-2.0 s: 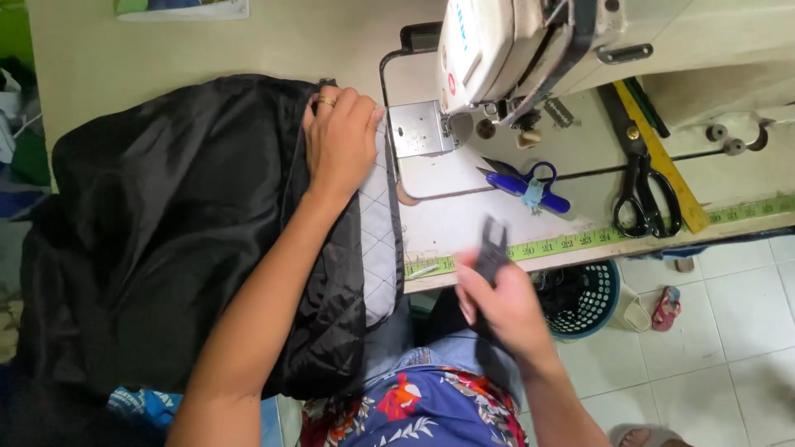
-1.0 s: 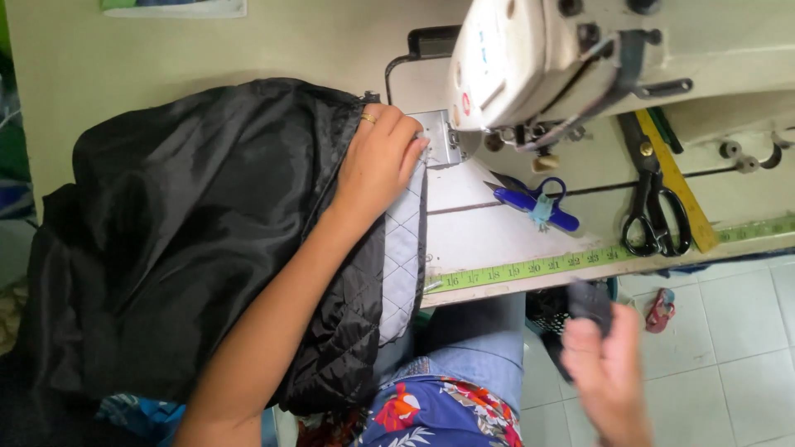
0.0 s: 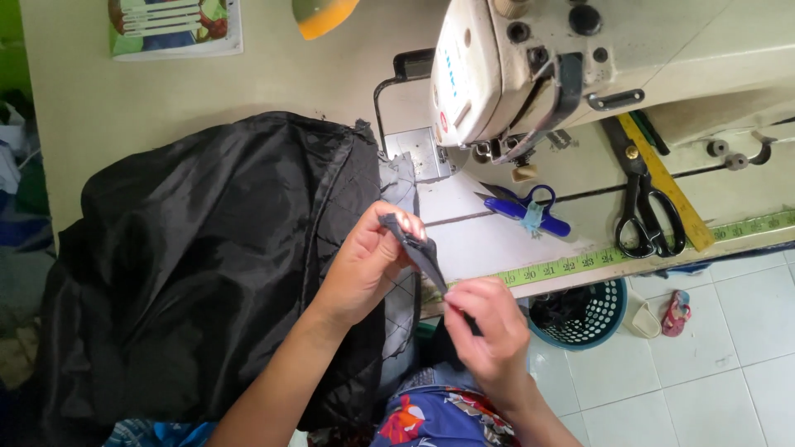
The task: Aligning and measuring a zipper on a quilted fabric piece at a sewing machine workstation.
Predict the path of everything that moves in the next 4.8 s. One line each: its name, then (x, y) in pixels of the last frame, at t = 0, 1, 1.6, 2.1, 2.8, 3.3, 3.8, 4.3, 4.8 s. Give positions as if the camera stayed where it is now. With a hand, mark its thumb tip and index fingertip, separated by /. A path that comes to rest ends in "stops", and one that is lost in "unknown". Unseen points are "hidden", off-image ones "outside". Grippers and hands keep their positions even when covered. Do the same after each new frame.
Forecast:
black zipper: (435, 276) (460, 263) (447, 252) (422, 237) (416, 237) (418, 257) (417, 262) (419, 268) (427, 272)
left hand: (398, 232)/(406, 233) (395, 141)/(397, 140) (409, 196)/(415, 184) (407, 200)/(414, 169) (409, 202)/(417, 166) (399, 200)/(416, 168) (406, 216)/(425, 182) (411, 211)/(405, 197) (408, 208)/(409, 199)
right hand: (445, 301)/(447, 296) (459, 208)/(464, 206) (445, 195)/(444, 194) (420, 209)/(422, 210) (411, 212)/(416, 203) (409, 210)/(418, 205) stops

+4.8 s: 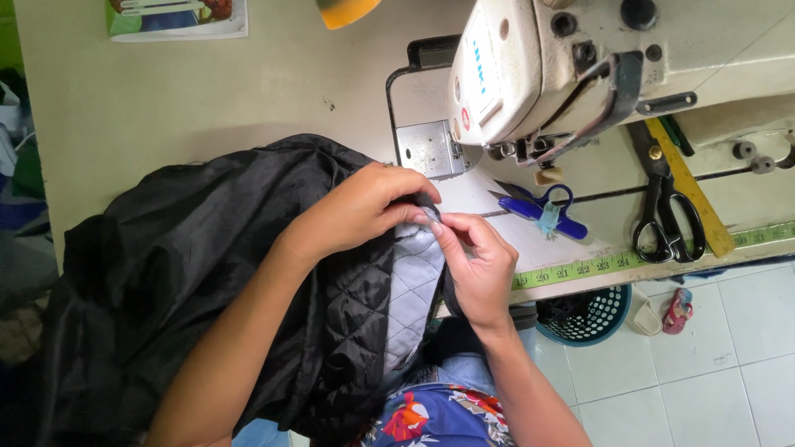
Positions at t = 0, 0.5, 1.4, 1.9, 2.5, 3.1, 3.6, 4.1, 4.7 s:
black fabric piece with grey quilted lining: (236, 286) (236, 284) (235, 284) (230, 281) (218, 279) (225, 274) (252, 264) (255, 263) (267, 265)
black zipper: (450, 286) (449, 287) (455, 273) (436, 278) (432, 247) (435, 272) (456, 280) (458, 305) (470, 314)
left hand: (433, 218)/(434, 208) (431, 220)/(427, 203) (436, 214)/(430, 213) (393, 180)/(396, 192) (387, 160)/(379, 162) (396, 156)/(388, 156) (423, 154)/(417, 155) (432, 156)/(427, 160) (438, 160)/(439, 168)
right hand: (437, 222)/(441, 220) (436, 223)/(440, 221) (461, 221)/(460, 209) (413, 269)/(432, 266) (391, 266)/(416, 265) (428, 266)/(430, 275) (448, 261)/(449, 275) (452, 261)/(464, 244) (447, 226)/(464, 242)

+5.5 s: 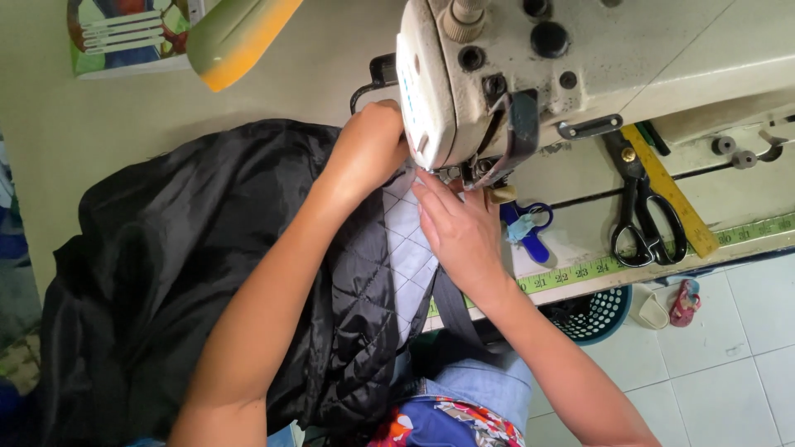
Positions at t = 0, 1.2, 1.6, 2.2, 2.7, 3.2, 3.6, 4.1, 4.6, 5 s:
left hand: (406, 134)/(397, 132) (403, 124)/(401, 125) (405, 187)/(408, 185) (399, 187)/(408, 178) (397, 185)/(407, 176) (451, 289)/(462, 276) (449, 285)/(449, 283) (456, 297)/(449, 299) (505, 371)/(514, 359) (472, 370)/(473, 369)
right hand: (425, 206)/(418, 192) (431, 201)/(420, 182) (426, 201)/(418, 187) (424, 194)/(425, 190) (458, 226)/(458, 221) (461, 259)/(457, 266) (487, 250)/(491, 233) (489, 305)/(481, 309) (546, 358)/(532, 357) (584, 337)/(566, 340)

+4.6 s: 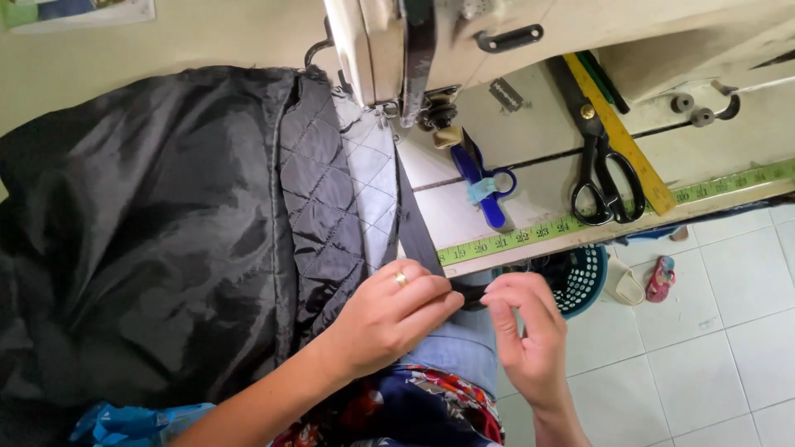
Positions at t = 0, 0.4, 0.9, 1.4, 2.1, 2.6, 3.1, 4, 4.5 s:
blue thread snips: (481, 186) (481, 186) (481, 186) (481, 186) (423, 249) (491, 171) (514, 189) stops
left hand: (447, 305)/(459, 296) (420, 311)/(420, 309) (377, 287)/(384, 285) (355, 253)/(361, 252) (382, 237)/(388, 230) (344, 119)/(347, 119) (358, 116)/(359, 120) stops
right hand: (496, 300)/(485, 302) (536, 281)/(520, 285) (421, 270)/(411, 257) (441, 195)/(452, 177) (412, 258)/(402, 235) (461, 161)/(483, 142) (400, 114)/(400, 104) (378, 129)/(394, 129) (388, 136)/(397, 131)

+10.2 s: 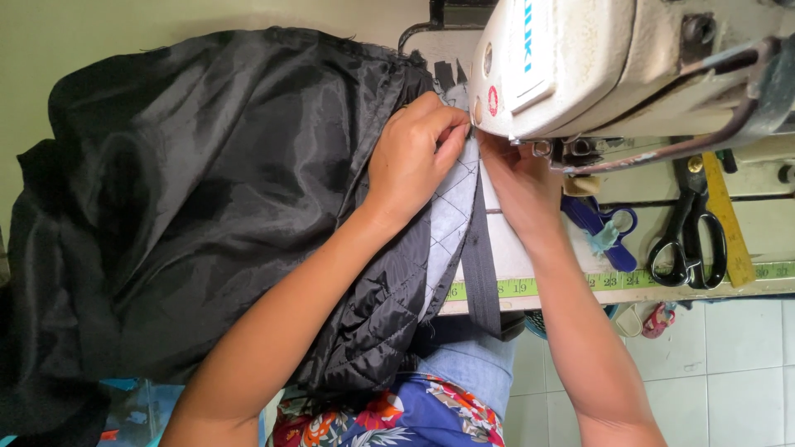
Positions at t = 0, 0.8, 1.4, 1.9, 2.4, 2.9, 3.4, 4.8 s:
left hand: (466, 128)/(465, 129) (461, 127)/(463, 128) (462, 127)/(462, 128) (460, 125)/(462, 126) (462, 127)/(461, 127) (465, 126)/(464, 127) (434, 159)/(451, 164) (450, 166)/(471, 150)
right hand: (482, 136)/(477, 136) (486, 139)/(485, 146) (486, 139)/(485, 139) (486, 146)/(485, 146) (486, 134)/(482, 135) (479, 132)/(475, 142) (482, 204)/(479, 198) (530, 124)/(521, 113)

